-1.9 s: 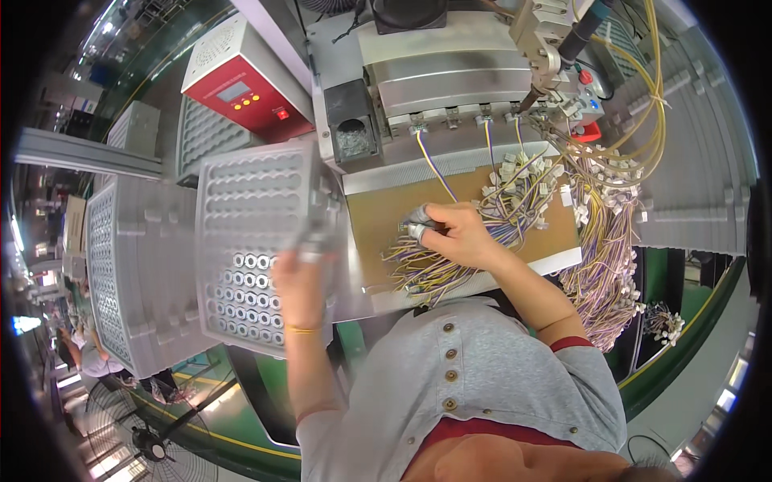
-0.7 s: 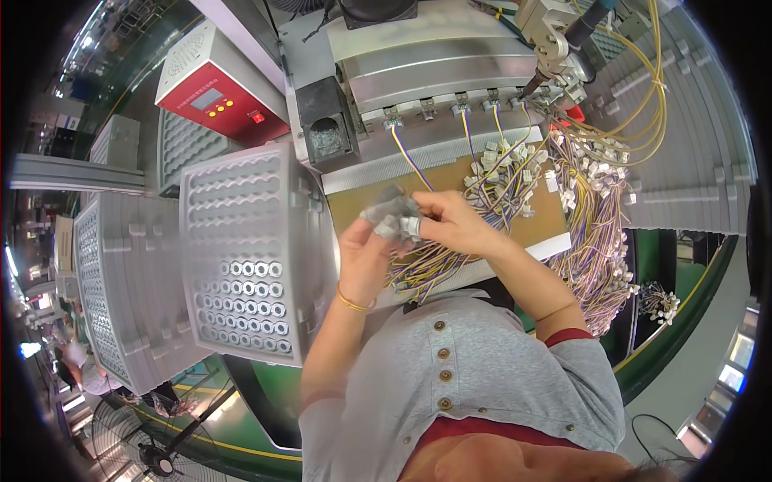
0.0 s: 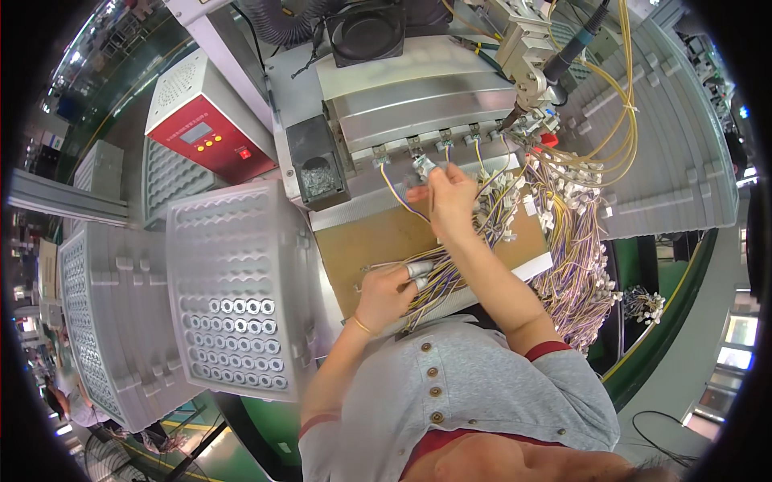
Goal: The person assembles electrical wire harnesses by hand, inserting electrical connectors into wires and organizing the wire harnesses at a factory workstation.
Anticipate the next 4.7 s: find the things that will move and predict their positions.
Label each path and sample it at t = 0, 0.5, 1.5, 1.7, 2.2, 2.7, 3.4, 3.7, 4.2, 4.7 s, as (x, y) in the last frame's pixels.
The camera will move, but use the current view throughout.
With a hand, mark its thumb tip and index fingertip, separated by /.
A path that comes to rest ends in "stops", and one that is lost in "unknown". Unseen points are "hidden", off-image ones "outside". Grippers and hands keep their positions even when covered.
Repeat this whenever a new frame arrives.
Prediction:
yellow and purple wire harness: (444, 207) (423, 196) stops
yellow and purple wire harness: hidden (469, 227) (449, 238) (446, 242) (449, 255) (455, 245) (451, 194) stops
yellow and purple wire harness: hidden hidden hidden hidden hidden hidden hidden (475, 216) (459, 240) (455, 244)
small round metal part: hidden hidden (232, 285) (364, 263) (398, 265) (408, 243) (450, 146) stops
small round metal part: hidden hidden hidden hidden hidden hidden hidden hidden (211, 319) (362, 266)
left hand: (416, 280)/(422, 271) (369, 282)/(374, 269) (246, 289)/(232, 273) (363, 271)/(355, 247) (396, 274)/(389, 249) (396, 247)/(401, 226) (381, 282)/(386, 274) (367, 282)/(375, 267) (224, 311)/(211, 310) (361, 275)/(353, 251)
right hand: (427, 164)/(423, 170) (430, 218)/(432, 202) (404, 250)/(402, 244) (404, 254)/(403, 248) (413, 260)/(422, 257) (414, 241)/(410, 237) (457, 147)/(447, 150) (442, 208)/(445, 206) (422, 249)/(423, 248) (414, 254)/(407, 245)

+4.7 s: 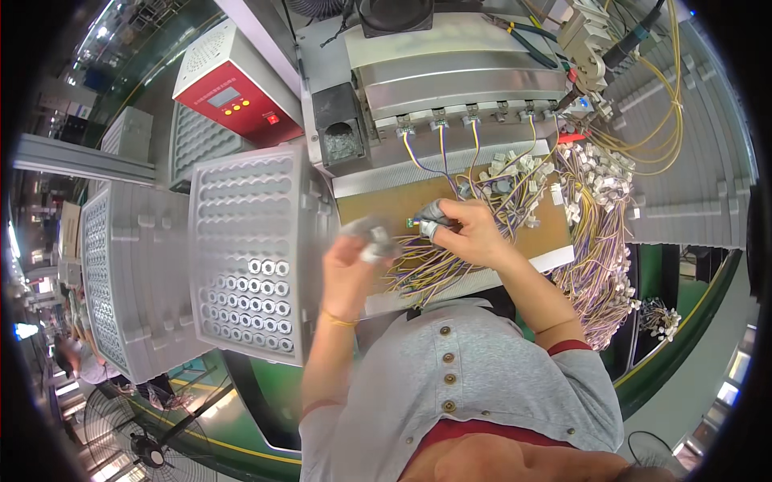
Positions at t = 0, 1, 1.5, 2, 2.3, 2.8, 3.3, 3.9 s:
yellow and purple wire harness: (473, 222) (481, 228) (479, 228) (506, 198) (506, 181) (505, 171) (504, 171) hidden
small round metal part: (378, 235) (433, 231) (434, 225) (495, 160) (510, 129) (506, 117) (501, 117) hidden
left hand: (375, 244)/(370, 219) (418, 244)/(411, 216) (423, 237)/(418, 214) (441, 228)/(444, 211) (433, 236)/(440, 228) (409, 238)/(419, 227) (383, 242)/(387, 227) (272, 258)/(257, 249)
right hand: (431, 228)/(425, 218) (442, 242)/(453, 232) (437, 233)/(442, 232) (489, 168)/(487, 168) (517, 134)/(511, 138) (515, 123)/(513, 137) (514, 131)/(515, 144) (443, 239)/(431, 232)

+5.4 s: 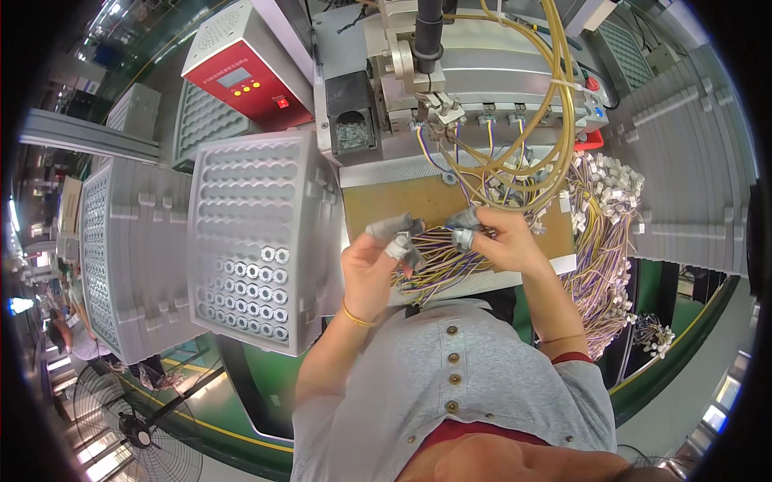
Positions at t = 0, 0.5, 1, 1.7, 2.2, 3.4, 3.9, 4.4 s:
yellow and purple wire harness: (497, 225) (488, 227) (497, 231) (517, 226) (560, 185) (543, 182) (544, 174) hidden
small round metal part: (407, 235) (430, 233) (451, 236) (472, 223) hidden (550, 139) (555, 132) hidden
left hand: (404, 243)/(406, 217) (428, 248)/(423, 217) (443, 254)/(442, 221) (462, 233)/(465, 209) (435, 243)/(446, 238) (395, 249)/(395, 233) (397, 253)/(398, 234) (300, 246)/(289, 232)
right hand: (469, 234)/(474, 230) (453, 237)/(451, 232) (459, 239)/(475, 236) (471, 220)/(470, 217) (579, 141)/(576, 144) (555, 142)/(551, 139) (550, 139)/(549, 150) (471, 229)/(468, 221)

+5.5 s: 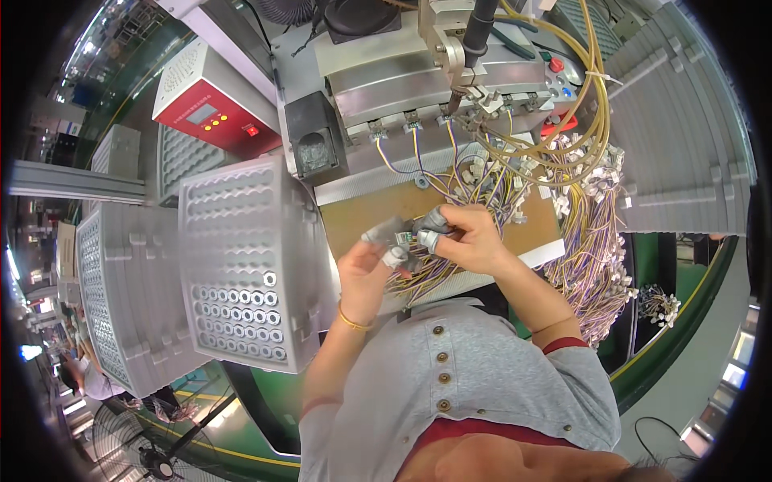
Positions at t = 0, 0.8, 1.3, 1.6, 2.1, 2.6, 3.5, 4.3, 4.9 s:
yellow and purple wire harness: (467, 229) (472, 236) (472, 234) (470, 230) (546, 177) (533, 174) hidden hidden hidden
yellow and purple wire harness: hidden hidden hidden hidden hidden hidden (439, 238) (426, 230) (430, 223)
small round metal part: (403, 240) (422, 243) (426, 238) (416, 227) (559, 135) (546, 123) hidden hidden hidden
small round metal part: hidden hidden hidden hidden hidden hidden hidden (266, 259) (286, 262)
left hand: (398, 251)/(392, 222) (415, 245)/(417, 227) (416, 244)/(416, 226) (403, 226)/(413, 206) (419, 260)/(420, 241) (390, 227)/(384, 210) (355, 212)/(353, 191) (272, 264)/(266, 249) (289, 270)/(278, 254)
right hand: (427, 237)/(429, 230) (441, 246)/(452, 240) (438, 242)/(450, 235) (432, 228)/(431, 225) (561, 140)/(561, 143) (547, 118)/(545, 123) (404, 244)/(395, 231) (385, 240)/(391, 235) (384, 234)/(380, 229)

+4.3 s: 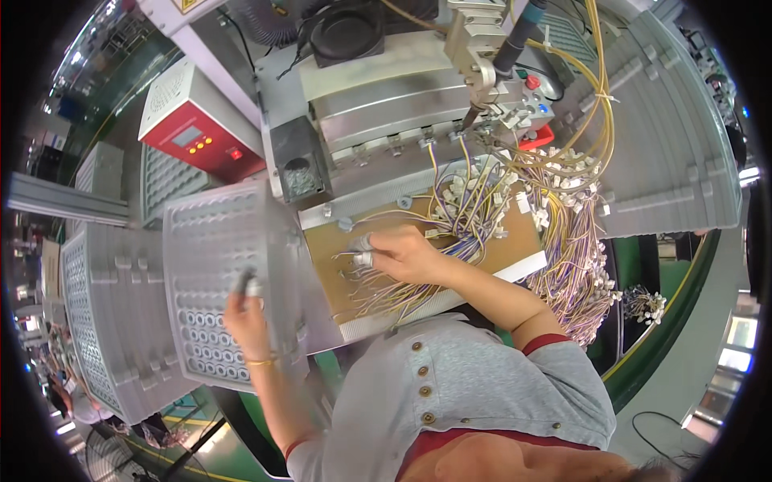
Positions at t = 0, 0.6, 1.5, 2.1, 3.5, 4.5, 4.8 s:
yellow and purple wire harness: (408, 251) (409, 244) (417, 255) (419, 258) (417, 202) (385, 201) (385, 201)
small round metal part: (251, 286) (270, 289) (362, 274) (365, 273) (375, 168) (359, 159) (359, 159)
left hand: (258, 291)/(251, 276) (275, 296)/(263, 281) (368, 286)/(354, 259) (371, 288)/(355, 258) (389, 271)/(388, 252) (373, 277)/(373, 266) (367, 278)/(370, 267)
right hand: (369, 262)/(375, 258) (368, 257)/(364, 252) (381, 268)/(389, 262) (384, 267)/(392, 263) (381, 172)/(387, 178) (427, 251)/(416, 245) (391, 259)/(380, 245)

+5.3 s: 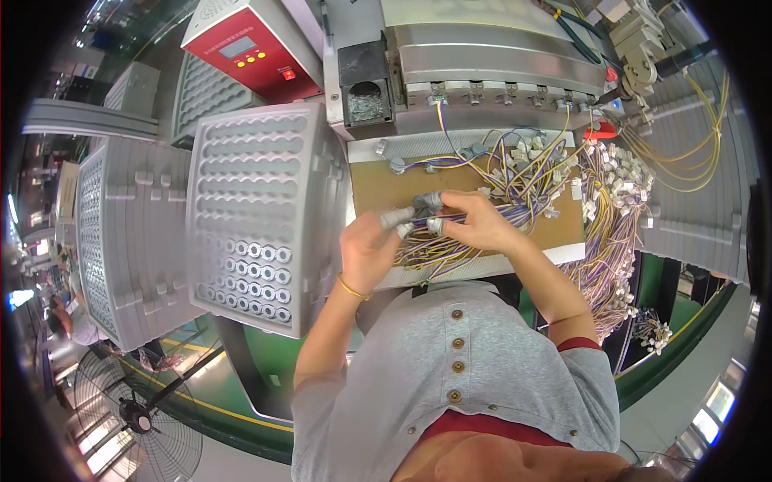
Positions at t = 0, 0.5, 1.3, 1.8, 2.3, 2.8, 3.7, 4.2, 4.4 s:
yellow and purple wire harness: (470, 216) (484, 211) (482, 214) (493, 216) (481, 209) (504, 164) (482, 156) hidden hidden
yellow and purple wire harness: hidden hidden hidden hidden hidden hidden (482, 212) (516, 178) (503, 188)
small round metal part: hidden (208, 244) (420, 212) (435, 214) (424, 194) (484, 115) (474, 99) hidden hidden
small round metal part: hidden hidden hidden hidden hidden hidden hidden (231, 222) (223, 253)
left hand: (403, 227)/(405, 214) (219, 233)/(211, 235) (416, 219)/(411, 190) (428, 228)/(424, 193) (412, 199)/(419, 184) (441, 223)/(449, 214) (413, 221)/(415, 204) (248, 225)/(234, 219) (227, 246)/(212, 247)
right hand: (440, 224)/(432, 209) (441, 213)/(438, 203) (442, 211)/(446, 207) (451, 213)/(459, 209) (437, 210)/(440, 204) (490, 122)/(491, 129) (442, 218)/(435, 207) (462, 177)/(456, 169) (452, 190)/(446, 180)

